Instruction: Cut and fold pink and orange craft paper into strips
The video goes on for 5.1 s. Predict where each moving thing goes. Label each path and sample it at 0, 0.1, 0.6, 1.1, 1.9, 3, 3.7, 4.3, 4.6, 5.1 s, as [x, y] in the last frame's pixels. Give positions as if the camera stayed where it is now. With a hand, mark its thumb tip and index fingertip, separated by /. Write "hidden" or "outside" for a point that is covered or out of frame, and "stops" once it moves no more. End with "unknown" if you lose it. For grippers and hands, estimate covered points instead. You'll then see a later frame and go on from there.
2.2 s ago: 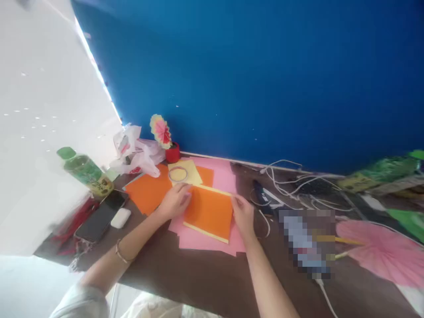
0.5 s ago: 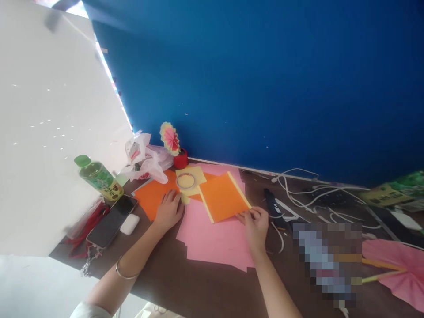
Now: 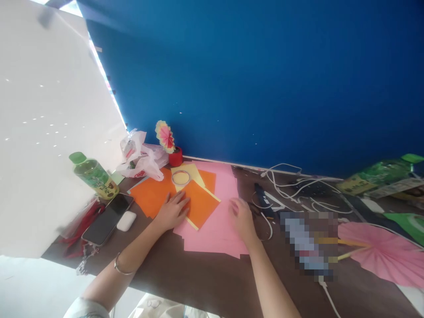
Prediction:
pink paper sheet: [217, 225] [217, 224] [220, 208] [242, 181] [223, 190] [219, 189] stops
left hand: [186, 209]/[189, 200] [187, 209]/[189, 199] [187, 208]/[187, 195] [191, 213]/[193, 200] [191, 219]/[195, 206] [186, 217]/[191, 205] [188, 207]/[192, 194] stops
right hand: [230, 206]/[228, 202] [229, 206]/[229, 199] [228, 205]/[228, 200] [262, 199]/[263, 198] [235, 200]/[235, 198] [231, 202]/[231, 198] stops

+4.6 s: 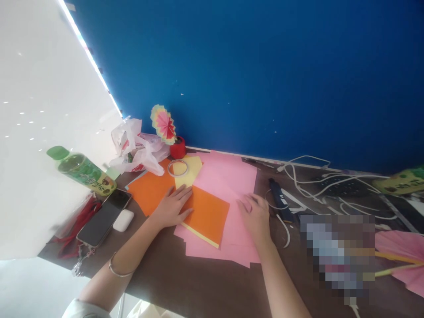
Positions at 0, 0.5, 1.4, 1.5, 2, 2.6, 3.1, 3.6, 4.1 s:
black and yellow utility knife: [280, 200] [280, 200] [280, 200] [280, 200] [280, 200] [280, 200] [280, 200] [281, 199] [292, 198]
left hand: [191, 209]/[194, 191] [190, 209]/[193, 191] [205, 226]/[210, 207] [206, 225]/[212, 210] [228, 218]/[231, 205] [228, 218]/[232, 207] [225, 218]/[230, 206] [214, 214]/[218, 203] [207, 212]/[209, 199]
right hand: [241, 201]/[240, 197] [241, 200]/[240, 198] [241, 201]/[241, 197] [240, 201]/[240, 197] [240, 200]/[241, 197] [241, 201]/[241, 198] [265, 202]/[261, 195] [280, 210]/[288, 201] [291, 207]/[299, 196]

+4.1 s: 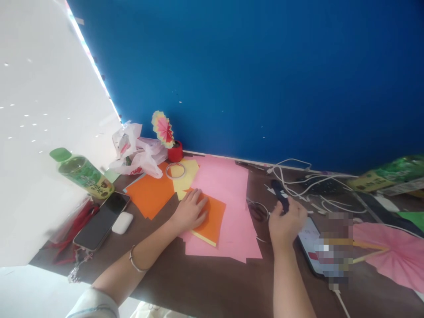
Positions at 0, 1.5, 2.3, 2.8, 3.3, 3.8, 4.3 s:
black and yellow utility knife: [280, 196] [252, 190] [246, 191] [247, 191] [246, 207] [233, 226] [232, 226]
left hand: [205, 211]/[207, 199] [206, 211]/[205, 197] [206, 211]/[205, 195] [206, 211]/[207, 195] [209, 209]/[211, 196] [210, 210]/[215, 198] [210, 210]/[215, 198]
right hand: [280, 204]/[286, 195] [248, 198]/[251, 196] [244, 198]/[245, 197] [245, 200]/[248, 198] [246, 214]/[251, 203] [233, 237]/[236, 223] [231, 237]/[235, 224]

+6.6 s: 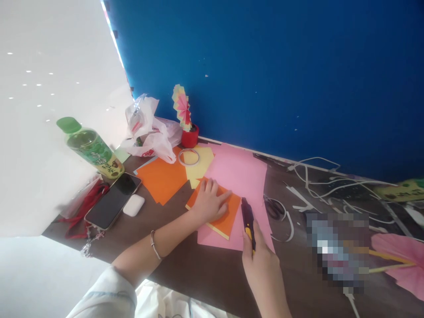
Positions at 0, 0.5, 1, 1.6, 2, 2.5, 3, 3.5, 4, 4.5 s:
orange paper with yellow edges: [216, 208] [216, 208] [216, 208] [216, 208] [216, 208] [210, 211] [206, 213] [196, 199] [198, 189] [195, 191]
pink paper sheet: [237, 177] [237, 177] [237, 177] [237, 177] [237, 177] [238, 188] [237, 192] [230, 191] [234, 194] [230, 191]
black and yellow utility knife: [248, 222] [248, 221] [246, 219] [254, 219] [288, 214] [292, 213] stops
left hand: [226, 202]/[231, 190] [226, 203]/[231, 190] [226, 202]/[231, 190] [226, 203]/[232, 191] [226, 203]/[229, 190] [221, 204]/[215, 200] [209, 190]/[208, 188] [222, 222]/[223, 221] [214, 220]/[221, 218] [192, 199]/[188, 206]
right hand: [248, 233]/[253, 221] [247, 230]/[252, 219] [244, 226]/[250, 218] [253, 228]/[259, 218] [288, 224]/[299, 215] [293, 223]/[304, 213] [247, 229]/[241, 211] [262, 223]/[254, 215] [246, 227]/[244, 219] [245, 224]/[239, 222]

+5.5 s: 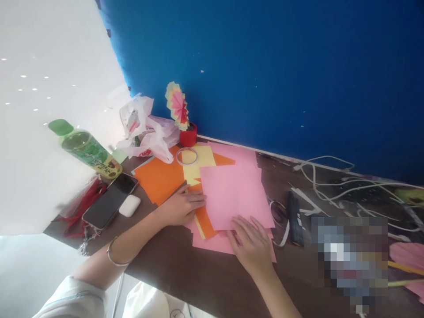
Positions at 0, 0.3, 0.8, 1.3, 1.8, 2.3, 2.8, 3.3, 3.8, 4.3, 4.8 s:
orange paper with yellow edges: [202, 213] [214, 223] stops
pink paper sheet: [236, 196] [239, 198] [238, 198] [236, 189] [232, 185] [229, 186] [229, 187] [229, 185] [225, 184] stops
left hand: [193, 209]/[207, 205] [192, 205]/[205, 202] [191, 203]/[203, 199] [196, 206]/[206, 200] [196, 208]/[206, 204] [196, 208]/[205, 204] [190, 196]/[197, 191] [189, 194]/[195, 186] [198, 213]/[206, 208] [200, 216]/[209, 211] [198, 215]/[210, 211]
right hand: [233, 228]/[228, 223] [230, 234]/[222, 229] [231, 234]/[223, 232] [234, 232]/[228, 227] [233, 228]/[230, 226] [234, 229]/[228, 227] [233, 231]/[227, 227] [234, 232]/[228, 228] [241, 232]/[233, 227] [245, 230]/[238, 229] [245, 230]/[240, 228]

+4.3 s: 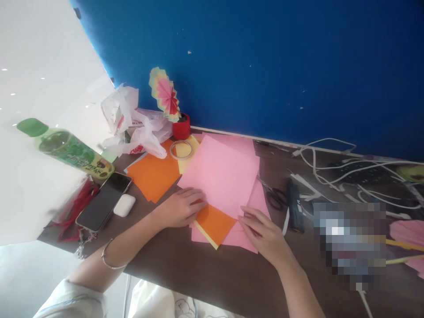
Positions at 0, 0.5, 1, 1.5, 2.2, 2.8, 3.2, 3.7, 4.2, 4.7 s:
pink paper sheet: [221, 175] [219, 175] [220, 175] [221, 176] [225, 178] [224, 175] [226, 174] [235, 169] [225, 180] [225, 179]
left hand: [197, 210]/[206, 205] [196, 209]/[208, 205] [195, 211]/[208, 206] [195, 207]/[204, 202] [188, 186]/[191, 183] [189, 181]/[188, 179] [187, 191]/[182, 199] [189, 192]/[192, 183] [201, 215]/[211, 207] [201, 218]/[211, 210]
right hand: [244, 221]/[237, 220] [245, 221]/[239, 219] [245, 221]/[240, 218] [244, 220]/[239, 217] [245, 221]/[237, 220] [246, 222]/[243, 216] [262, 223]/[264, 218] [249, 224]/[244, 220] [238, 227]/[230, 220] [231, 216]/[228, 218]

